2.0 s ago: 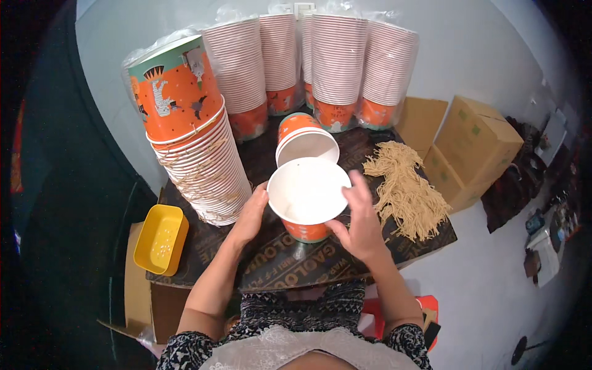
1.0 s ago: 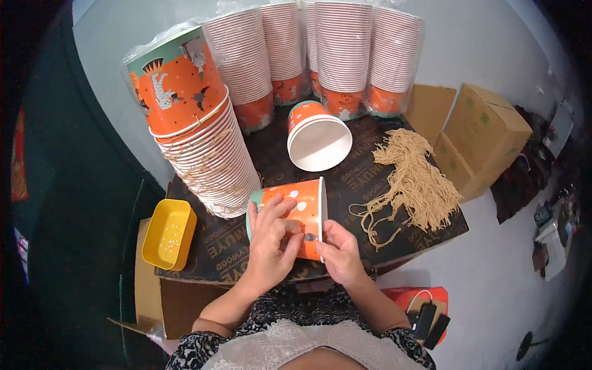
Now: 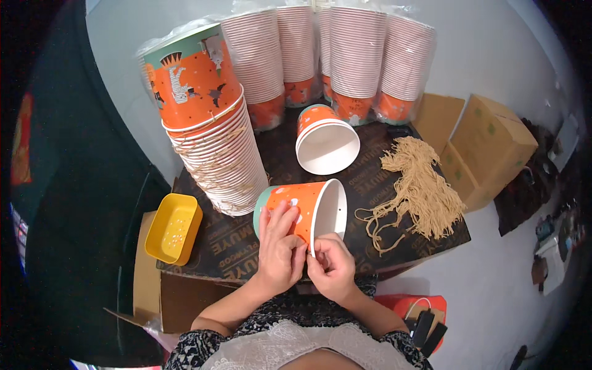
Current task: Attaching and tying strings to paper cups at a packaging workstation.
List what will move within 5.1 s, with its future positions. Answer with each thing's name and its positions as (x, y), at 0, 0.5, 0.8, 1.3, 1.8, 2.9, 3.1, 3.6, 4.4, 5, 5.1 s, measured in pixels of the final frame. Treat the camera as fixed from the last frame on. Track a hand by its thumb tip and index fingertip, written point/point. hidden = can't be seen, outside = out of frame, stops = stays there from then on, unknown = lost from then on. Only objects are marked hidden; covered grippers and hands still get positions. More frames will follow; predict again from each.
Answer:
orange paper cup with white interior: (302, 213) (286, 210) (272, 217) stops
bundle of tan strings: (421, 187) (421, 187) (421, 187) (421, 187) (421, 187) (417, 187) (410, 199) (402, 205) (414, 177) (421, 170) (418, 174)
single tan string: (362, 213) (362, 213) (362, 213) (359, 213) (360, 238) (378, 190) (369, 182) stops
left hand: (299, 242)/(298, 241) (164, 219)/(163, 216) (161, 220)/(160, 222) (191, 239)/(194, 233) (340, 263)/(338, 230) (369, 204)/(351, 198) (376, 207)/(360, 209) (401, 181)/(390, 185) (403, 157)/(420, 165) (421, 189)/(419, 170) (416, 182)/(411, 168)
right hand: (308, 254)/(311, 248) (308, 257)/(301, 247) (323, 245)/(321, 236) (363, 205)/(363, 204) (359, 240)/(362, 237) (415, 188)/(429, 181) (419, 198)/(419, 194) (401, 207)/(404, 195) (436, 138)/(433, 126) (459, 137)/(448, 124) (450, 141)/(435, 133)

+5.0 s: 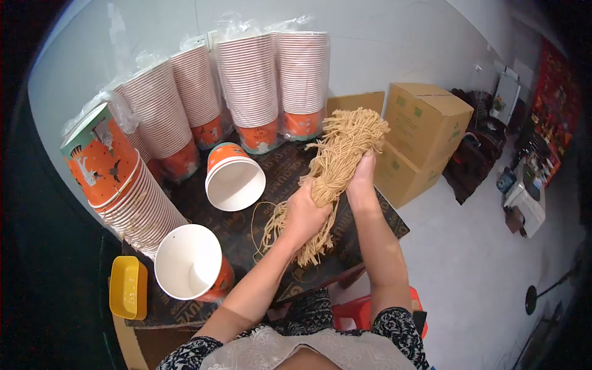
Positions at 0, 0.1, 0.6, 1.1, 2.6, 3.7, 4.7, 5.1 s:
bundle of tan strings: (327, 182) (324, 187) (302, 207) (312, 213) (308, 227) (313, 228) stops
left hand: (329, 202)/(323, 183) (322, 196)/(313, 184) (319, 204)/(323, 187) (330, 227)/(317, 202) (317, 225)/(303, 214) (317, 204)/(314, 210) (319, 187)/(317, 204) (329, 181)/(325, 192)
right hand: (363, 136)/(348, 126) (355, 143)/(338, 138) (338, 170)/(329, 183) (333, 173)/(332, 161) (326, 212)/(326, 210) (353, 181)/(350, 187) (366, 173)/(360, 177) (359, 180)/(355, 176)

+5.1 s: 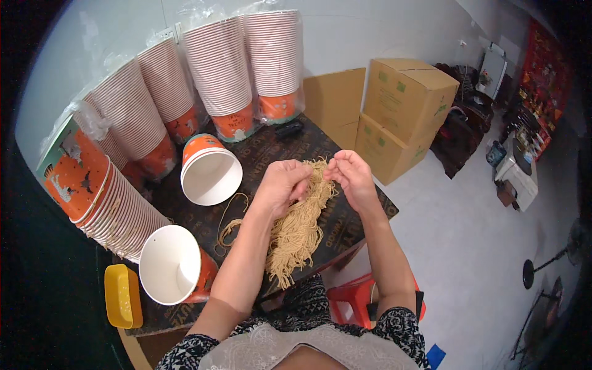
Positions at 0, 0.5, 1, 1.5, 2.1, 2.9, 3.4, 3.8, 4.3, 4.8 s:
left hand: (307, 164)/(304, 176) (329, 176)/(333, 177) (319, 187)/(318, 194) (323, 189)/(321, 195) (325, 201)/(324, 199) (322, 191)/(321, 193) (319, 188)/(321, 186) (313, 185)/(318, 176) (312, 190)/(319, 180) (313, 199)/(314, 199)
right hand: (340, 160)/(336, 157) (321, 182)/(315, 183) (340, 176)/(321, 180) (346, 176)/(325, 180) (341, 159)/(327, 173) (356, 172)/(358, 164) (328, 193)/(329, 194) (331, 203)/(336, 205) (336, 209)/(339, 208) (328, 196)/(330, 200)

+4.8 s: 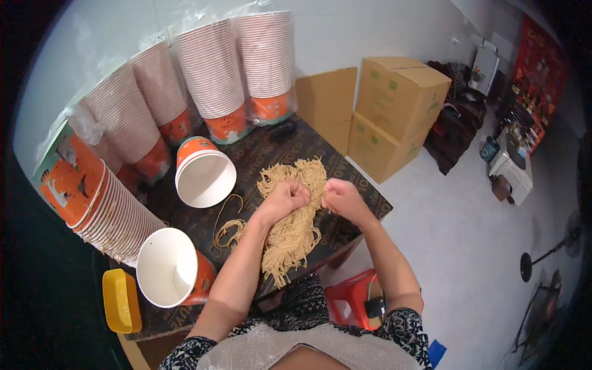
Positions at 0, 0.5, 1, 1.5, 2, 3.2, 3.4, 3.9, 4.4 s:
bundle of tan strings: (292, 217) (292, 217) (293, 216) (293, 217) (293, 217) (307, 181) (300, 182) stops
single tan string: (222, 208) (222, 208) (222, 208) (222, 208) (222, 208) (222, 208) (222, 208) (226, 210) (238, 248)
left hand: (308, 199)/(308, 199) (307, 196)/(305, 198) (302, 198)/(301, 196) (301, 197)/(302, 193) (305, 195)/(301, 193) (291, 289)/(285, 277) (288, 291)/(284, 281) (274, 308)/(271, 299) (237, 287)/(238, 291)
right hand: (322, 196)/(324, 199) (312, 194)/(309, 190) (316, 202)/(316, 202) (308, 200)/(312, 199) (312, 195)/(309, 195) (318, 147)/(320, 141) (284, 166)/(281, 163) (250, 202)/(252, 201) (251, 263)/(253, 262)

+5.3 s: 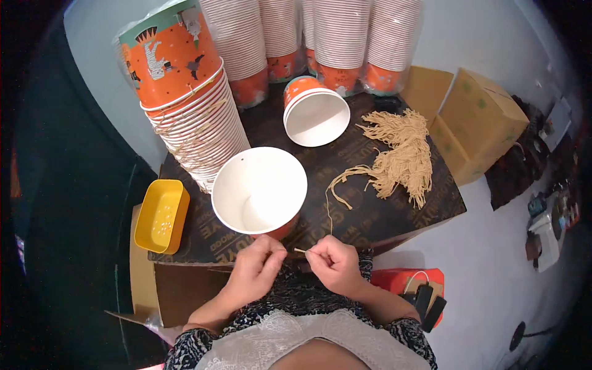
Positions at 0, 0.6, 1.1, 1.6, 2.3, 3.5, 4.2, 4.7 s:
orange paper cup with white interior: (260, 193) (260, 193) (260, 193) (260, 193) (260, 184) (265, 179) (268, 179) (270, 177)
single tan string: (329, 222) (326, 225) (324, 223) (324, 219) (303, 201) (310, 172) (306, 177) (303, 181)
left hand: (282, 255)/(280, 255) (244, 249)/(244, 254) (240, 249)/(238, 254) (264, 223)/(281, 207) (291, 193)/(284, 193) (306, 186)/(301, 187) (301, 189)/(298, 185) (299, 186)/(293, 178)
right hand: (306, 254)/(313, 257) (291, 239)/(296, 246) (288, 235)/(295, 242) (284, 231)/(290, 234) (306, 203)/(310, 202) (319, 182)/(317, 174) (312, 181)/(309, 176) (310, 184)/(306, 181)

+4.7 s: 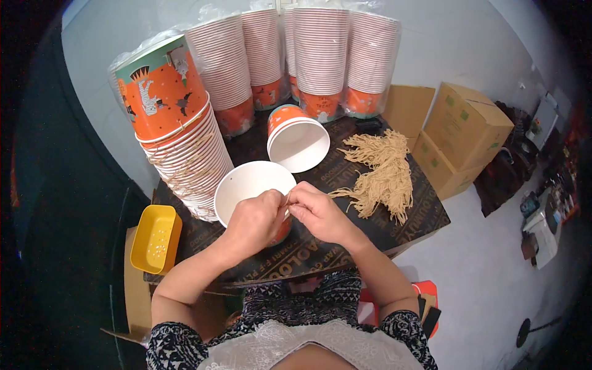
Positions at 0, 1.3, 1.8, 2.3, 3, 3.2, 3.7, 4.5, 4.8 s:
orange paper cup with white interior: (256, 203) (255, 202) (256, 200) (254, 200) (270, 201) (268, 181) (249, 201) (267, 193) (267, 193)
single tan string: (287, 205) (286, 211) (285, 214) (288, 210) (316, 199) (322, 173) (309, 179) (326, 191) (297, 214)
left hand: (283, 210)/(277, 203) (275, 215)/(277, 210) (282, 208)/(279, 206) (283, 213)/(281, 209) (253, 207)/(260, 207) (232, 198)/(248, 194) (281, 223)/(278, 218) (317, 251)/(312, 250) (301, 258)/(294, 257)
right hand: (293, 208)/(289, 206) (290, 206)/(290, 208) (287, 214)/(286, 214) (294, 208)/(287, 212) (336, 193)/(334, 198) (339, 176)/(338, 180) (333, 176)/(332, 191) (338, 195)/(337, 201) (312, 243)/(307, 231)

